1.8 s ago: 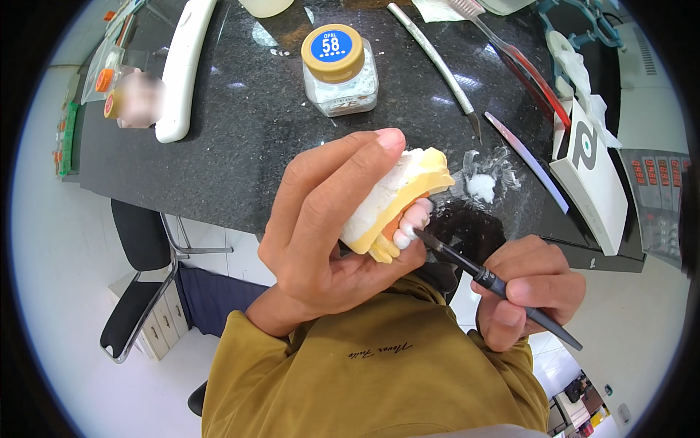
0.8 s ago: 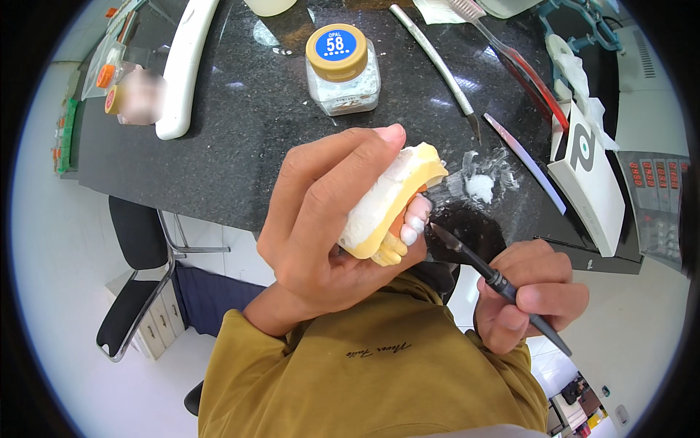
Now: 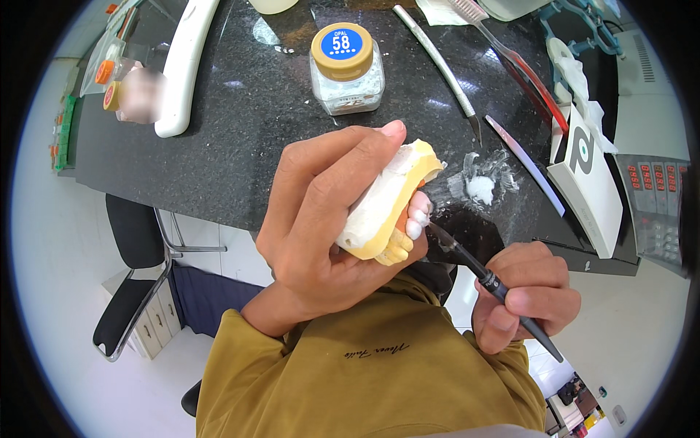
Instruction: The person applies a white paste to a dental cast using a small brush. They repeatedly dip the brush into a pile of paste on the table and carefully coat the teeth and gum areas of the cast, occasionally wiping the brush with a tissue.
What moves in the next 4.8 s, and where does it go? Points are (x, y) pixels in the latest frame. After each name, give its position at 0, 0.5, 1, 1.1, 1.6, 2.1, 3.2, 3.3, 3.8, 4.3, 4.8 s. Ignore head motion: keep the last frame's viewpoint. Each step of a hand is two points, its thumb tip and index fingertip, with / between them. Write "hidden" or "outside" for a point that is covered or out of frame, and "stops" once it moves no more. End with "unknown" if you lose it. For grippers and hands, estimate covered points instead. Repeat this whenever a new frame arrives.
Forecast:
yellow dental cast: (390, 201) (391, 200) (392, 198) (392, 199) (395, 200) (386, 198) (387, 197) (387, 197) (381, 193) stops
small black brush: (494, 287) (488, 284) (493, 282) (490, 284) (500, 284) (482, 287) (481, 290) (481, 290) (568, 250) (550, 251) (554, 251)
left hand: (431, 198)/(387, 127) (423, 195)/(390, 128) (415, 202)/(385, 127) (417, 203)/(383, 127) (416, 207)/(387, 124) (412, 201)/(380, 123) (418, 205)/(379, 130) (418, 205)/(379, 130) (397, 199)/(368, 122) (399, 199)/(351, 117) (408, 201)/(347, 116)
right hand: (484, 302)/(513, 289) (477, 297)/(502, 284) (484, 297)/(510, 282) (484, 307)/(508, 283) (481, 298)/(518, 288) (468, 303)/(501, 291) (464, 299)/(494, 290) (465, 299)/(495, 290) (568, 243)/(566, 227) (530, 231)/(534, 224) (538, 230)/(539, 223)

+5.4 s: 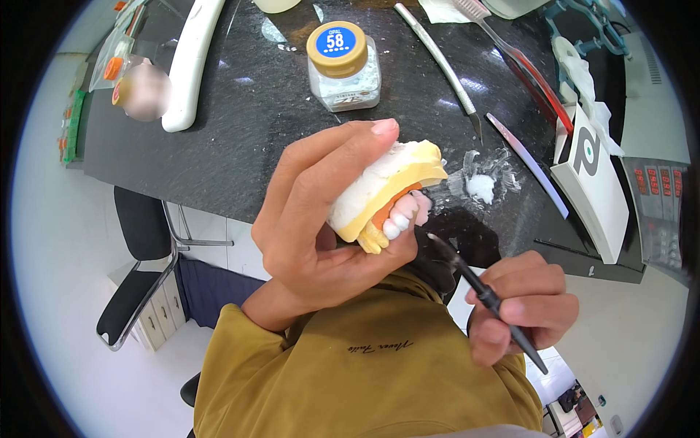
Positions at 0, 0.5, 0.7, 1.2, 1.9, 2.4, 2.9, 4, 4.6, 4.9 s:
yellow dental cast: (386, 194) (384, 196) (384, 195) (382, 196) (382, 197) (384, 196) (374, 191) (466, 189) (492, 246) (472, 254)
small black brush: (489, 299) (476, 291) (480, 289) (478, 291) (474, 291) (482, 289) (512, 302) (623, 105) (635, 214) (630, 257)
large crumpled white tissue: (582, 90) (582, 90) (582, 90) (582, 90) (582, 90) (582, 90) (582, 90) (590, 65) (476, 139) (466, 175)
left hand: (405, 194)/(378, 123) (409, 195)/(376, 124) (410, 197)/(377, 126) (408, 197)/(374, 126) (410, 200)/(374, 126) (408, 195)/(377, 126) (400, 199)/(361, 124) (470, 208)/(477, 95) (522, 276)/(519, 204) (508, 266)/(508, 209)
right hand: (477, 314)/(510, 297) (456, 301)/(486, 288) (461, 301)/(492, 289) (462, 302)/(489, 290) (456, 301)/(483, 290) (462, 302)/(491, 288) (505, 324)/(524, 307) (615, 76)/(616, 84) (575, 178)/(566, 168) (560, 245)/(544, 211)

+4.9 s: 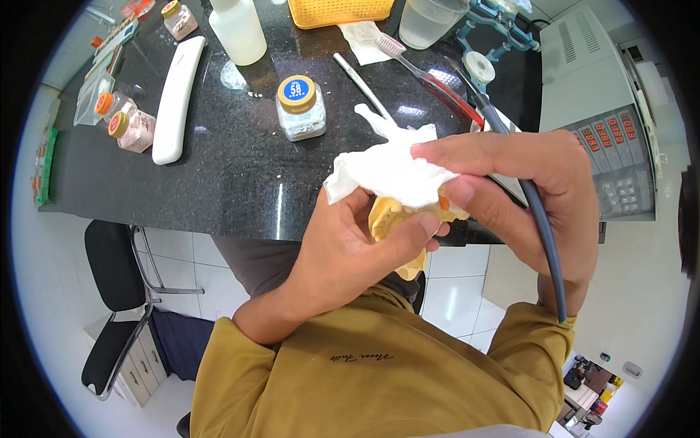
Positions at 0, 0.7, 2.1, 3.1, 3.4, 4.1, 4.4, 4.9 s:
yellow dental cast: (407, 219) (404, 231) (302, 170) (337, 173) (334, 175) (320, 181) (326, 185) (334, 184)
small black brush: (523, 177) (515, 195) (492, 211) (493, 213) (493, 213) (488, 214) (495, 218) (430, 241)
large crumpled white tissue: (392, 166) (392, 174) (472, 79) stops
left hand: (433, 217)/(428, 185) (439, 212)/(434, 182) (320, 166)/(307, 122) (360, 208)/(292, 134) (361, 204)/(287, 136) (364, 209)/(279, 145) (361, 210)/(298, 161) (361, 200)/(325, 168)
right hand: (462, 187)/(443, 169) (457, 211)/(447, 189) (465, 190)/(465, 184) (459, 192)/(464, 193) (459, 194)/(464, 192) (456, 195)/(463, 194) (459, 201)/(466, 196) (414, 254)/(439, 233)

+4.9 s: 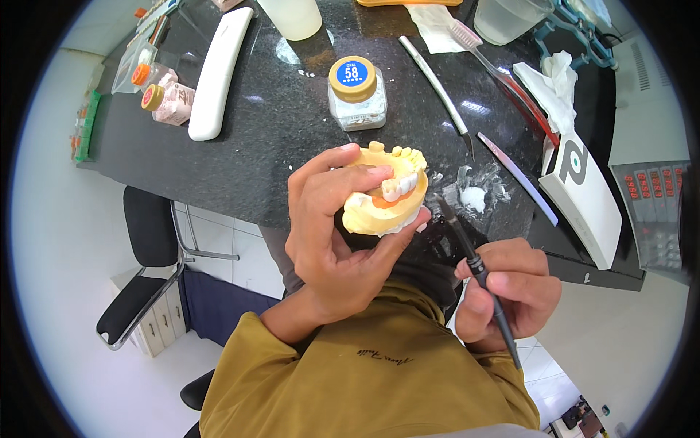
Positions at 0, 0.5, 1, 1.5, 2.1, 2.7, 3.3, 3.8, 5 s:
yellow dental cast: (387, 191) (388, 194) (389, 193) (390, 194) (390, 193) (392, 196) (394, 203) (395, 199) (395, 222)
small black brush: (482, 278) (466, 271) (464, 270) (468, 273) (466, 273) (463, 276) (467, 274) (488, 285) (625, 207)
large crumpled white tissue: (551, 90) (551, 90) (551, 90) (551, 90) (551, 90) (551, 90) (551, 90) (551, 90) (553, 112)
left hand: (415, 210)/(379, 173) (409, 209)/(383, 182) (407, 209)/(385, 181) (410, 211)/(383, 182) (412, 211)/(386, 183) (419, 216)/(382, 181) (419, 224)/(381, 179) (426, 221)/(383, 176) (419, 241)/(382, 190)
right hand: (461, 287)/(495, 274) (441, 280)/(477, 269) (441, 279)/(475, 266) (445, 279)/(478, 268) (444, 280)/(477, 270) (437, 283)/(474, 274) (438, 285)/(474, 274) (461, 302)/(500, 282) (597, 129)/(592, 113)

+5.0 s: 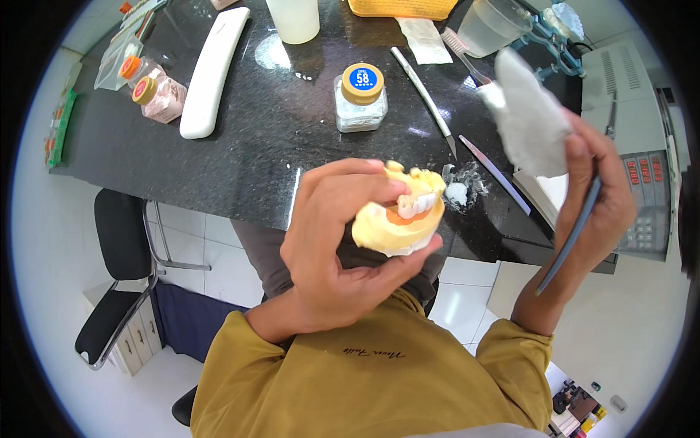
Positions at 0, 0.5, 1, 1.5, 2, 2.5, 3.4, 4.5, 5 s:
yellow dental cast: (400, 212) (408, 227) (403, 224) (395, 205) (390, 193) (384, 181) (382, 179) (388, 188) (386, 190)
small black brush: (594, 192) (533, 225) (516, 217) (643, 167) (576, 241) (531, 236) (530, 235) (467, 266) (460, 264)
large crumpled white tissue: (530, 118) (426, 158) (423, 164) (577, 102) (569, 135) stops
left hand: (418, 231)/(395, 182) (428, 272)/(397, 174) (436, 260)/(401, 175) (423, 244)/(391, 151) (417, 229)/(375, 138) (406, 207)/(369, 142) (403, 205)/(369, 149) (408, 204)/(396, 189) (406, 205)/(399, 193)
right hand: (569, 132)/(565, 119) (474, 212)/(471, 190) (462, 216)/(452, 195) (633, 116)/(627, 103) (564, 212)/(561, 185) (499, 214)/(504, 208) (497, 214)/(503, 208) (446, 275)/(481, 262) (439, 275)/(472, 262)

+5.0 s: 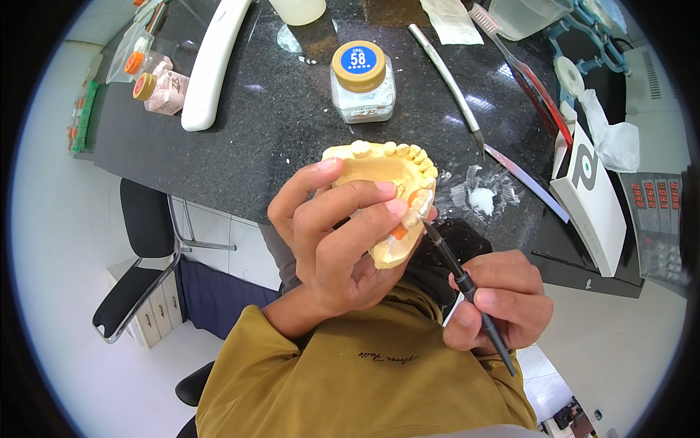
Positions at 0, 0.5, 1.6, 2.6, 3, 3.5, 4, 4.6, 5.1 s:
yellow dental cast: (389, 195) (389, 195) (388, 196) (373, 203) (374, 202) (397, 210) (394, 210) (370, 186) (342, 179)
small black brush: (469, 290) (472, 294) (470, 295) (466, 301) (469, 302) (467, 299) (468, 299) hidden (519, 36)
left hand: (417, 211)/(399, 203) (418, 211)/(399, 206) (424, 212)/(397, 207) (418, 214)/(399, 230) (410, 221)/(396, 229) (431, 225)/(389, 214) (428, 223)/(390, 213) (392, 214)/(366, 205) (375, 199)/(345, 207)
right hand: (444, 298)/(483, 292) (445, 300)/(484, 295) (445, 301)/(483, 295) (449, 308)/(476, 302) (451, 312)/(482, 305) (443, 306)/(479, 301) (451, 312)/(493, 303) unknown

